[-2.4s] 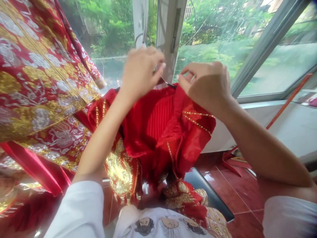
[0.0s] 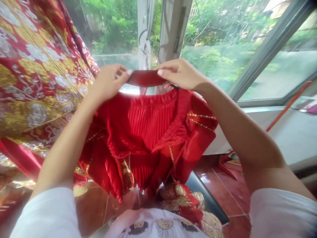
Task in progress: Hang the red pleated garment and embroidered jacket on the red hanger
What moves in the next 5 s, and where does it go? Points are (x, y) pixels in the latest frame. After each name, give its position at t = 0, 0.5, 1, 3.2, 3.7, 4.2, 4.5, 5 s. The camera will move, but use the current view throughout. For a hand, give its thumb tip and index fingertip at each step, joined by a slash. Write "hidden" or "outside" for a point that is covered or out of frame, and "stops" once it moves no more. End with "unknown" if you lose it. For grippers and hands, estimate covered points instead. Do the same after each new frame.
red hanger: (146, 78) (139, 79) (140, 78) (148, 78) stops
left hand: (141, 82)/(133, 69) (175, 73)/(167, 80) (171, 72)/(168, 82) (111, 94)/(112, 101) (103, 74)/(100, 89) (111, 81)/(102, 96) (109, 98)/(108, 102) (113, 138)/(111, 148)
right hand: (160, 73)/(155, 76) (183, 97)/(184, 99) unknown

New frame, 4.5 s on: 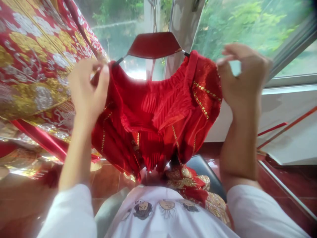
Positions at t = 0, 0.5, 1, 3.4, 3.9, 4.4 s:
red pleated garment with gold embroidery: (156, 122) (157, 117) (159, 117) (157, 123) (159, 125) (153, 119)
red hanger: (155, 45) (155, 45) (155, 45) (144, 46) (154, 48) (154, 48)
left hand: (106, 75)/(107, 81) (117, 122)/(115, 131) (150, 92)/(147, 92) (193, 40)/(182, 42) (107, 67)/(102, 79) (97, 62)/(95, 76)
right hand: (219, 66)/(214, 61) (183, 117)/(183, 127) (204, 99)/(223, 80) (211, 64)/(206, 64) (199, 56)/(190, 52) (198, 39)/(195, 50)

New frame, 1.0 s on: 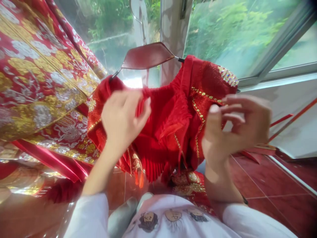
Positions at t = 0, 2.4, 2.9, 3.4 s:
red pleated garment with gold embroidery: (158, 126) (158, 129) (159, 134) (153, 128)
red hanger: (148, 56) (137, 57) (147, 58) (147, 58)
left hand: (147, 102)/(144, 102) (184, 49)/(174, 50) (103, 80)/(99, 91) (92, 77)/(92, 90)
right hand: (202, 105)/(219, 85) (206, 67)/(200, 67) (192, 62)/(182, 58) (189, 46)/(187, 56)

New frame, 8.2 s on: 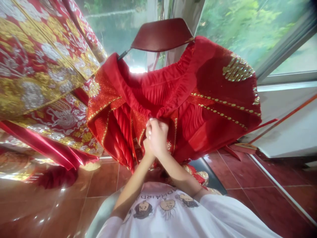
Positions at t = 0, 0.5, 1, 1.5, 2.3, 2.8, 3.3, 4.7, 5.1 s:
right hand: (150, 122)/(149, 129) (147, 118)/(148, 106) (149, 156)/(160, 167) (151, 148)/(149, 126) (158, 137)/(161, 145) (156, 137)/(155, 141) (152, 141)/(153, 148) (153, 142)/(152, 148) (152, 142)/(156, 150)

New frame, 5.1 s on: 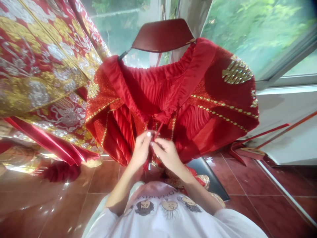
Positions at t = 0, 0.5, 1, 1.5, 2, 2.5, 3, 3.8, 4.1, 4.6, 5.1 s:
red pleated garment with gold embroidery: (163, 112) (164, 115) (161, 115) (161, 118) (160, 118) (159, 120) (159, 119) (162, 112) (162, 111) (159, 115) (160, 116)
left hand: (149, 132)/(159, 138) (137, 120)/(133, 132) (127, 112)/(130, 115) (152, 109)/(147, 119) (126, 92)/(114, 101) (122, 100)/(124, 102) (156, 105)/(156, 110) (139, 105)/(139, 106) (146, 96)/(137, 99) (141, 103)/(135, 106) (142, 97)/(129, 103)
right hand: (151, 143)/(155, 151) (177, 126)/(172, 125) (177, 113)/(174, 114) (167, 109)/(165, 112) (186, 91)/(191, 89) (166, 115)/(168, 102) (159, 100)/(152, 82) (173, 100)/(173, 80) (174, 91)/(184, 68) (179, 87)/(180, 71) (178, 86)/(183, 85)

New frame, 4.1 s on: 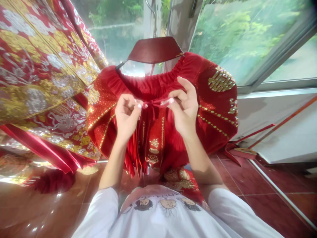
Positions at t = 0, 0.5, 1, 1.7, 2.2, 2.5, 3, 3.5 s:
red pleated garment with gold embroidery: (158, 116) (155, 120) (156, 120) (156, 122) (157, 120) (154, 121) stops
left hand: (142, 103)/(135, 105) (138, 109)/(133, 111) (139, 104)/(128, 109) (124, 81)/(115, 63) (105, 63)/(94, 82) (120, 84)/(109, 71) (113, 117)/(113, 122) (120, 83)/(110, 68)
right hand: (168, 98)/(176, 78) (172, 94)/(173, 80) (172, 94)/(176, 92) (198, 76)/(202, 57) (211, 59)/(210, 77) (203, 81)/(204, 66) (189, 111)/(192, 119) (200, 69)/(204, 71)

